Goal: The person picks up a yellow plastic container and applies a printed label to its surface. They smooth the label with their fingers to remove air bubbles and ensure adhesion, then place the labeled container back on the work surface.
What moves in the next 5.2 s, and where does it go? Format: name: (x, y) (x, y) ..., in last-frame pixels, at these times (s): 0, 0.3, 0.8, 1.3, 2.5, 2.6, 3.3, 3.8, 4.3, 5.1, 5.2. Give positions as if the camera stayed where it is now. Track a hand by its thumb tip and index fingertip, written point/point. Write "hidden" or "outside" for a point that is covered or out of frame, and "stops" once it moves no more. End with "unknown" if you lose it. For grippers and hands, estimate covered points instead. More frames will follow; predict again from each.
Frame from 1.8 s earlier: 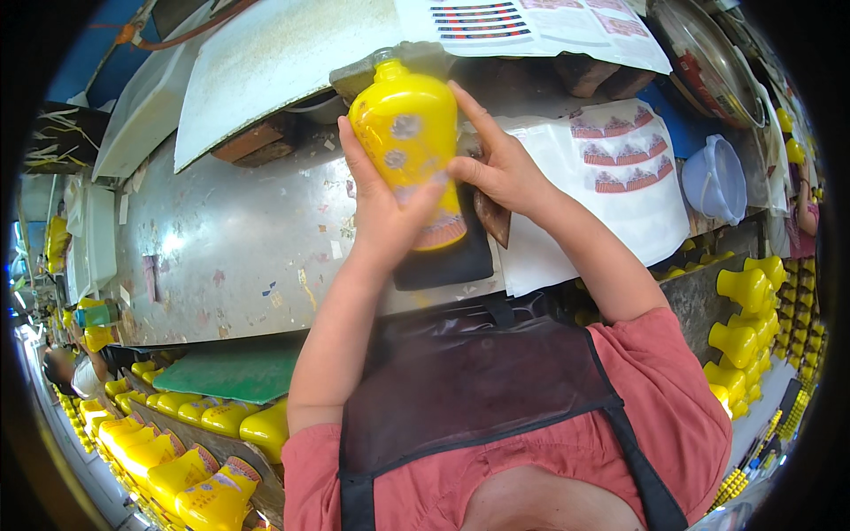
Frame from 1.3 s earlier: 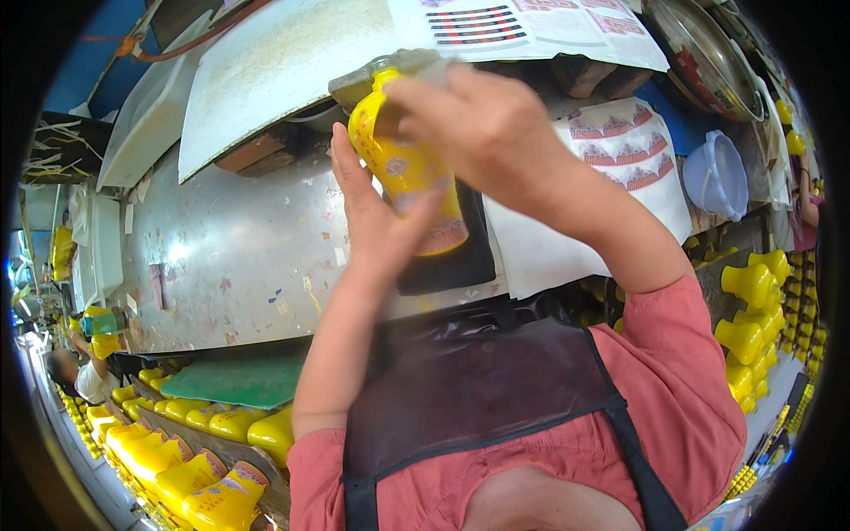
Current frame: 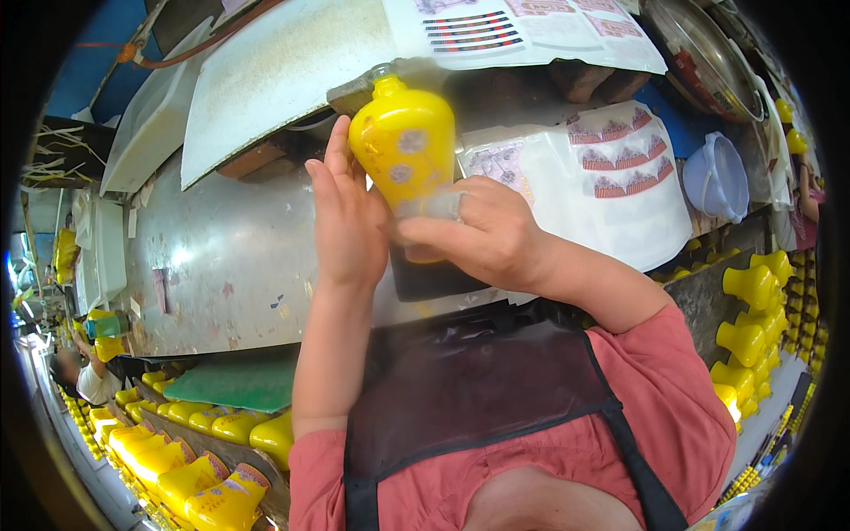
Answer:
brown flat scraper: (405, 232) (415, 129) (414, 241) (472, 176) (484, 150) (441, 212) (417, 154) (396, 104) (397, 123) (379, 149) (386, 156)
left hand: (315, 154)/(348, 119) (385, 156)/(348, 121) (378, 170)/(352, 130) (409, 194)/(351, 154) (414, 207)/(362, 158) (411, 207)/(364, 157) (346, 149)/(357, 117) (398, 140)/(352, 106) (371, 128)/(377, 107) (353, 135)/(357, 107) (348, 131)/(363, 108)
right hand: (428, 218)/(410, 206) (429, 130)/(424, 93) (444, 237)/(434, 232) (478, 184)/(469, 161) (490, 168)/(498, 152) (460, 221)/(464, 216) (437, 278)/(401, 269) (415, 100)/(400, 72) (415, 105)/(394, 85) (422, 183)/(390, 176) (430, 222)/(401, 219)

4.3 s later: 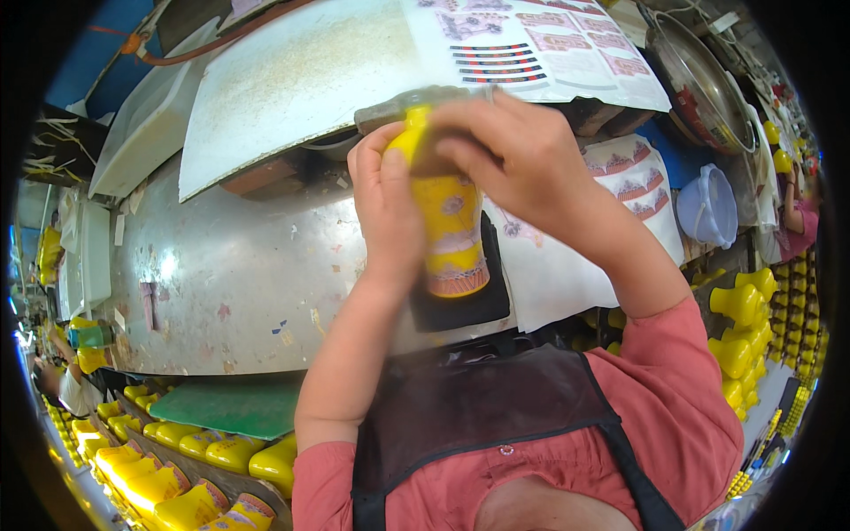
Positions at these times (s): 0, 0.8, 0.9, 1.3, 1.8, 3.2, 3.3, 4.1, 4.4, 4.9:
yellow vase-shaped bottle: (445, 202) (429, 188) (438, 190) (441, 190) (436, 192) (430, 196) (431, 196) (430, 193) (434, 189) (428, 193)
brown flat scraper: (436, 155) (416, 180) (423, 188) (450, 223) hidden (453, 186) (459, 172) (474, 158) (494, 205) (462, 184)
left hand: (398, 154)/(400, 132) (379, 161)/(382, 131) (374, 155)/(389, 132) (381, 144)/(407, 122) (374, 147)/(391, 129) (439, 225)/(370, 167) (439, 224)/(370, 166) (436, 224)/(406, 173) (439, 255)/(400, 191) (455, 268)/(397, 201)
right hand: (454, 138)/(437, 116) (456, 218)/(429, 210) (459, 256)/(434, 253) (475, 235)/(455, 227) (477, 252)/(449, 250) (480, 184)/(476, 151) (481, 179)/(480, 146) (486, 148)/(491, 120) (504, 192)/(508, 164) (479, 204)/(478, 194)

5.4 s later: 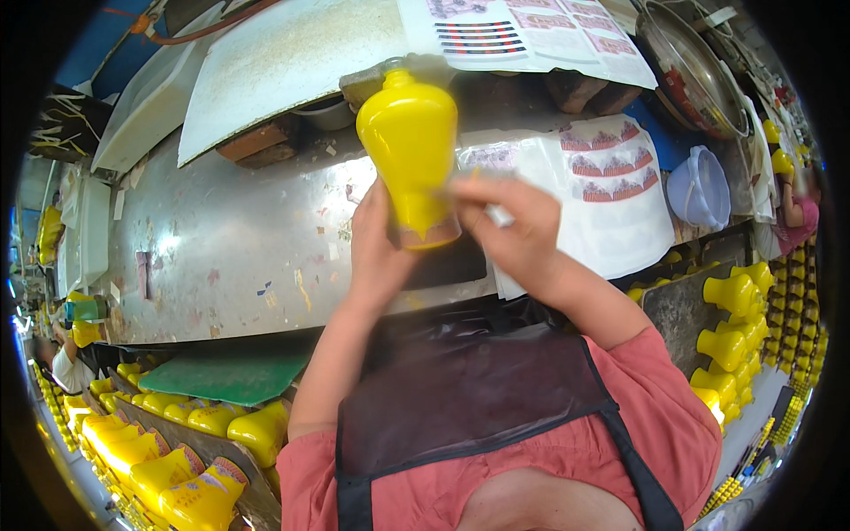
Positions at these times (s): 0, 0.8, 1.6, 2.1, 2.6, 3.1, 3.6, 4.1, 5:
brown flat scraper: (448, 202) (487, 183) (570, 144) (602, 109) (609, 132) (625, 132) hidden hidden (475, 190)
translucent label with red lettering: hidden hidden (614, 39) (604, 42) (611, 55) (603, 64) (410, 108) (422, 149) (418, 151)
left hand: (442, 232)/(399, 166) (431, 235)/(376, 166) (396, 167)/(356, 128) (391, 170)/(350, 135) (394, 171)/(352, 131) (408, 163)/(368, 119) (381, 136)/(341, 104) (406, 126)/(366, 91) (434, 188)/(360, 131)
right hand: (459, 211)/(454, 198) (497, 169)/(485, 145) (563, 79)/(564, 74) (609, 68)/(601, 59) (603, 92)/(602, 66) (604, 74)/(600, 68) (450, 200)/(431, 152) (455, 240)/(441, 218) (422, 141)/(397, 108)

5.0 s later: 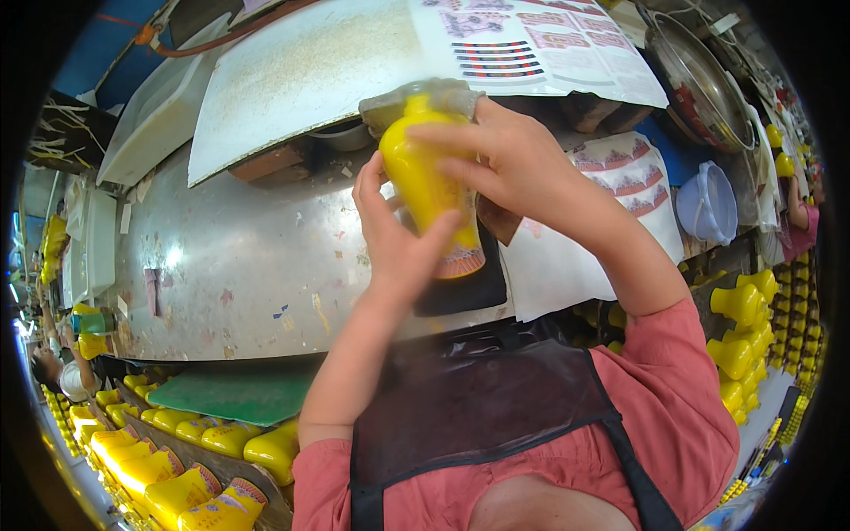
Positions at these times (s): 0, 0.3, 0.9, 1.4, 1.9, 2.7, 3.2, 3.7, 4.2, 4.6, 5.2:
brown flat scraper: (498, 220) (511, 237) (501, 260) (501, 263) (497, 267) (510, 252) (498, 215) (503, 220) (443, 129) (475, 225) (505, 255)
translucent label with red lettering: (444, 183) (439, 171) (439, 170) (437, 168) (435, 169) (441, 166) (431, 166) (433, 164) (439, 167) (437, 170) (433, 169)
left hand: (455, 215)/(379, 156) (429, 215)/(367, 163) (432, 219)/(377, 167) (427, 219)/(377, 166) (417, 209)/(374, 164) (406, 202)/(360, 158) (444, 188)/(409, 122) (449, 191)/(410, 126) (442, 195)/(376, 122) (410, 216)/(370, 165) (418, 217)/(372, 169)
right hand: (445, 170)/(420, 135) (462, 175)/(462, 105) (461, 210)/(475, 128) (465, 210)/(474, 126) (458, 215)/(475, 133) (472, 189)/(479, 128) (446, 165)/(424, 128) (453, 169)/(431, 125) (471, 138)/(456, 119) (488, 245)/(475, 234) (463, 197)/(466, 150)

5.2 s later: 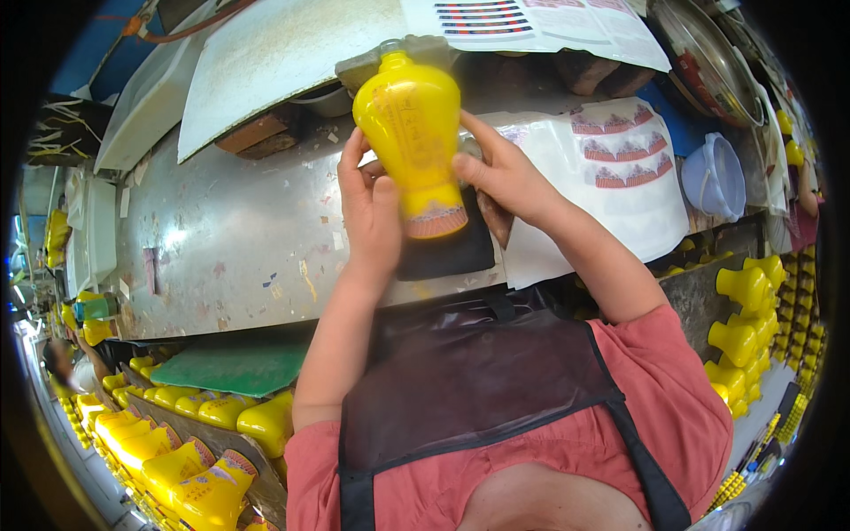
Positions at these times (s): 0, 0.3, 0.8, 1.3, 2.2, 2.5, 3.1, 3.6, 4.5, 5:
brown flat scraper: (494, 218) (482, 224) (483, 225) (491, 224) (495, 193) (475, 176) (467, 171) (471, 168) (473, 176) (482, 182)
translucent label with red lettering: (410, 126) (406, 127) (406, 126) (406, 128) (409, 121) (412, 136) (417, 135) (415, 128) (418, 137) (427, 157)
left hand: (400, 178)/(354, 132) (408, 170)/(354, 127) (405, 170)/(355, 127) (404, 174)/(354, 128) (405, 127)/(353, 82) (383, 89)/(383, 75) (382, 85)/(393, 78) (374, 87)/(384, 77) (378, 113)/(358, 75) (399, 123)/(385, 85)
right hand: (446, 156)/(453, 110) (429, 161)/(444, 106) (432, 166)/(444, 101) (435, 176)/(443, 101) (449, 136)/(455, 64) (407, 108)/(420, 66) (415, 88)/(430, 73) (423, 80)/(426, 73) (423, 117)/(410, 87) (423, 126)/(402, 85)

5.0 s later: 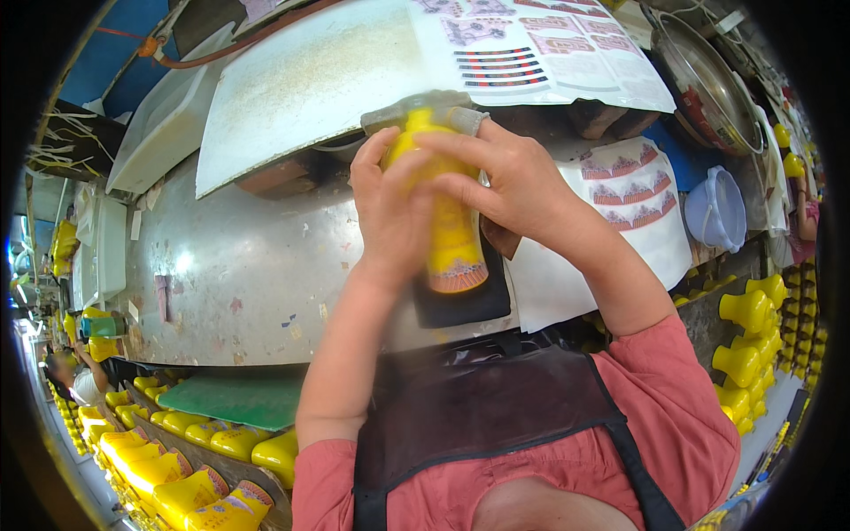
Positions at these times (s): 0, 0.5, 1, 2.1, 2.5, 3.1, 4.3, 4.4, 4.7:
brown flat scraper: (501, 238) (507, 188) (459, 192) (499, 271) (502, 273) (451, 185) (443, 122) (442, 121) (456, 113)
translucent label with red lettering: (449, 212) (442, 183) (429, 184) (429, 182) (432, 179) (432, 181) stops
left hand: (422, 178)/(410, 140) (437, 189)/(413, 132) (412, 176)/(374, 130) (403, 217)/(388, 183) (414, 224)/(391, 186) (367, 228)/(389, 185) (405, 136)/(411, 127) (407, 136)/(412, 128) (410, 130)/(415, 125)
right hand: (446, 182)/(425, 140) (469, 110)/(461, 108) (492, 200)/(482, 197) (460, 226)/(475, 145) (469, 226)/(476, 157) (478, 207)/(467, 193) (451, 105)/(440, 85) (448, 103)/(439, 82) (468, 119)/(462, 97)

